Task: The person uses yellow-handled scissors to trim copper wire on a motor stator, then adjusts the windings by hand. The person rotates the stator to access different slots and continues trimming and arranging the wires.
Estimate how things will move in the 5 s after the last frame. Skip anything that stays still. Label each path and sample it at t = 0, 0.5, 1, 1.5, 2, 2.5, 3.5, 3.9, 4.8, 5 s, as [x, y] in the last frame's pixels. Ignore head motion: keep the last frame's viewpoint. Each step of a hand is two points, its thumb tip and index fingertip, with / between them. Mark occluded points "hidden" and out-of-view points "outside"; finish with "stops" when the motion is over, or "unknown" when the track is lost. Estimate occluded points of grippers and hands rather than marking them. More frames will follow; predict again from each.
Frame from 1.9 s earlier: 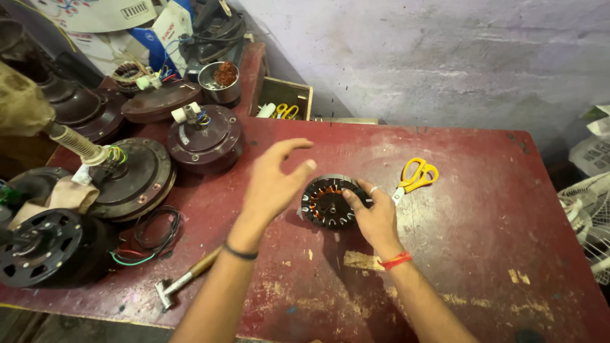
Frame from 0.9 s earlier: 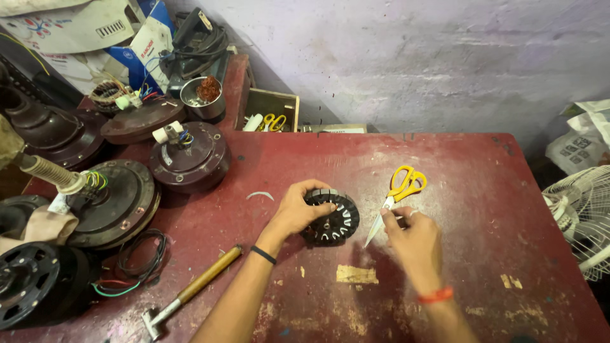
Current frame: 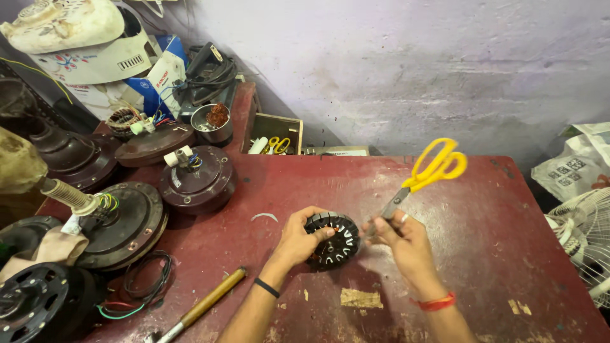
black motor stator with copper windings: [332, 240] [330, 238] [329, 239] [331, 254] [321, 275] [319, 271] [332, 243] stops
large yellow-handled scissors: [405, 191] [370, 186] [385, 268] [439, 240] [405, 276] [373, 238] [413, 223] [397, 224] stops
left hand: [332, 232]/[329, 219] [332, 231]/[330, 216] [331, 230]/[329, 218] [327, 256]/[331, 241] [314, 286]/[310, 266] [312, 285]/[309, 263] [335, 238]/[324, 221] [331, 225]/[327, 222] [332, 233]/[331, 221] [334, 230]/[332, 220]
right hand: [380, 222]/[373, 223] [344, 212]/[344, 210] [350, 241]/[344, 233] [382, 239]/[378, 235] [351, 272]/[347, 268] [344, 258]/[340, 246] [403, 245]/[405, 256] [340, 260]/[347, 253] outside [371, 262]/[361, 252]

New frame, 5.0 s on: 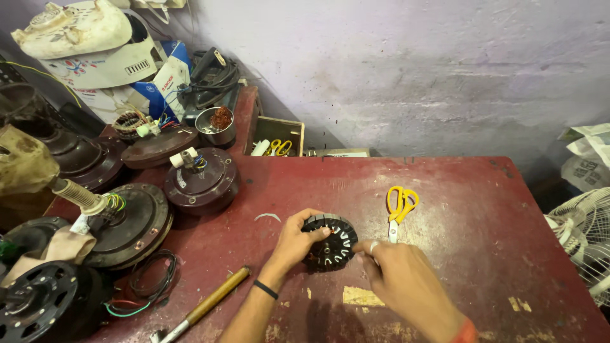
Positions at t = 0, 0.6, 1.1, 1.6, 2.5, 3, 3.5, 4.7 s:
black motor stator with copper windings: [329, 242] [313, 245] [321, 242] stops
left hand: [329, 229]/[328, 220] [330, 279]/[314, 274] [313, 247]/[329, 272] [316, 225]/[312, 250] [306, 226]/[312, 244] [322, 229]/[314, 251] [320, 231]/[313, 251] [309, 226]/[317, 251]
right hand: [365, 259]/[355, 249] [329, 254]/[321, 249] [332, 246]/[336, 239] [331, 234]/[333, 222] [323, 232]/[324, 226] [336, 224]/[334, 216] [326, 215]/[324, 205] [327, 219]/[321, 216]

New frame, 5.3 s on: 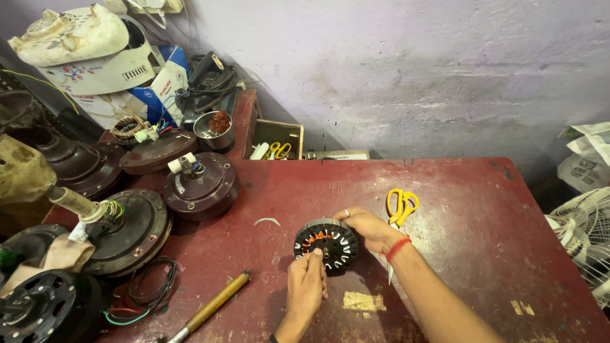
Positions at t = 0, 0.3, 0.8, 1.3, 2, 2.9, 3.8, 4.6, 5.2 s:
left hand: [317, 249]/[322, 276] [321, 265]/[321, 293] [315, 254]/[317, 266] [311, 239]/[313, 235] [311, 254]/[320, 251] [312, 330]/[320, 341] [305, 270]/[291, 249] [321, 228]/[329, 245] [320, 226]/[322, 249]
right hand: [342, 227]/[331, 226] [353, 227]/[341, 223] [333, 234]/[335, 226] [335, 236]/[335, 231] [341, 241]/[335, 219] [342, 250]/[325, 241] [325, 254]/[327, 243] [333, 243]/[351, 220] [328, 244]/[332, 213]

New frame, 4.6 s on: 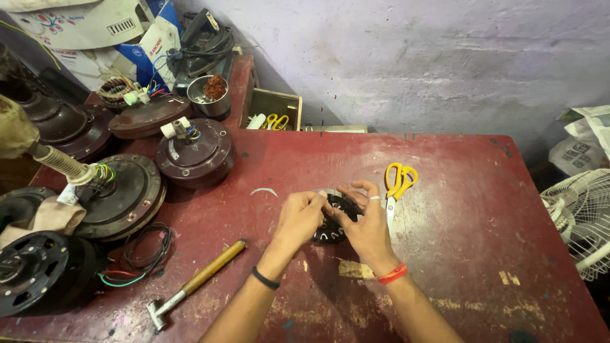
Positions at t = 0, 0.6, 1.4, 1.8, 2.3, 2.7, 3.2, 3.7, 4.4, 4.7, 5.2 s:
black motor stator with copper windings: [332, 215] [329, 214] [327, 214] [327, 214] [326, 215] [327, 214] [326, 216] [322, 211] stops
left hand: [322, 195]/[328, 212] [320, 194]/[321, 216] [322, 207]/[319, 230] [326, 217]/[317, 237] [316, 247]/[300, 261] [313, 231]/[316, 249] [304, 251]/[305, 275] [322, 283]/[305, 290] [346, 284]/[331, 290] [305, 221]/[308, 226] [303, 184]/[313, 200]
right hand: [333, 210]/[352, 187] [328, 211]/[333, 181] [335, 210]/[328, 203] [337, 210]/[329, 199] [337, 209]/[329, 200] [339, 209]/[332, 206] [335, 213]/[331, 202] [332, 212]/[330, 191] [314, 228]/[314, 211] [321, 219]/[319, 211] [326, 203]/[329, 188]

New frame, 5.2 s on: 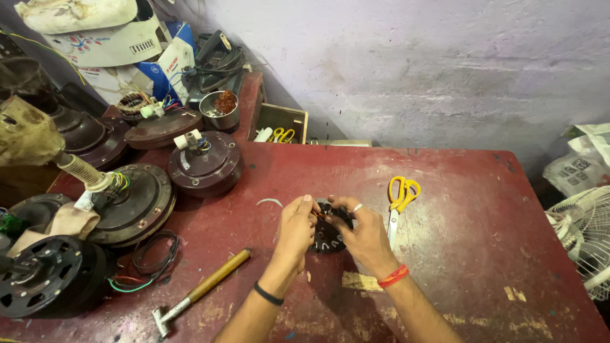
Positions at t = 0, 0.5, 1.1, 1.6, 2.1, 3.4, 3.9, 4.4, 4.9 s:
left hand: [307, 198]/[316, 214] [314, 205]/[317, 230] [313, 204]/[318, 223] [317, 217]/[318, 241] [317, 239]/[309, 262] [319, 231]/[315, 251] [320, 239]/[314, 263] [316, 272]/[308, 294] [297, 288]/[308, 302]
right hand: [329, 217]/[332, 202] [326, 224]/[326, 193] [326, 222]/[323, 211] [332, 219]/[327, 212] [343, 214]/[333, 211] [334, 223]/[330, 217] [331, 225]/[328, 220] [319, 233]/[316, 220] [325, 232]/[322, 223]

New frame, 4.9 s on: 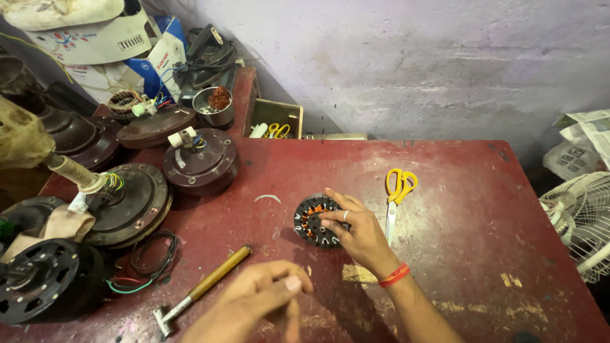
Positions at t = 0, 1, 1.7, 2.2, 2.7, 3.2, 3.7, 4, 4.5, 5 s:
left hand: [297, 282]/[309, 295] [321, 202]/[326, 221] [316, 212]/[320, 232] [306, 243]/[306, 264] [302, 258]/[299, 280] [296, 284]/[306, 273] [296, 300]/[310, 295] [299, 280]/[311, 295] [308, 207]/[317, 221] [314, 201]/[317, 223]
right hand: [323, 225]/[320, 215] [333, 207]/[346, 187] [332, 216]/[327, 199] [339, 200]/[330, 208] [330, 211]/[329, 204] [330, 214]/[328, 209] [327, 215]/[331, 204] [319, 226]/[318, 213] [326, 216]/[327, 211] [327, 219]/[324, 192]

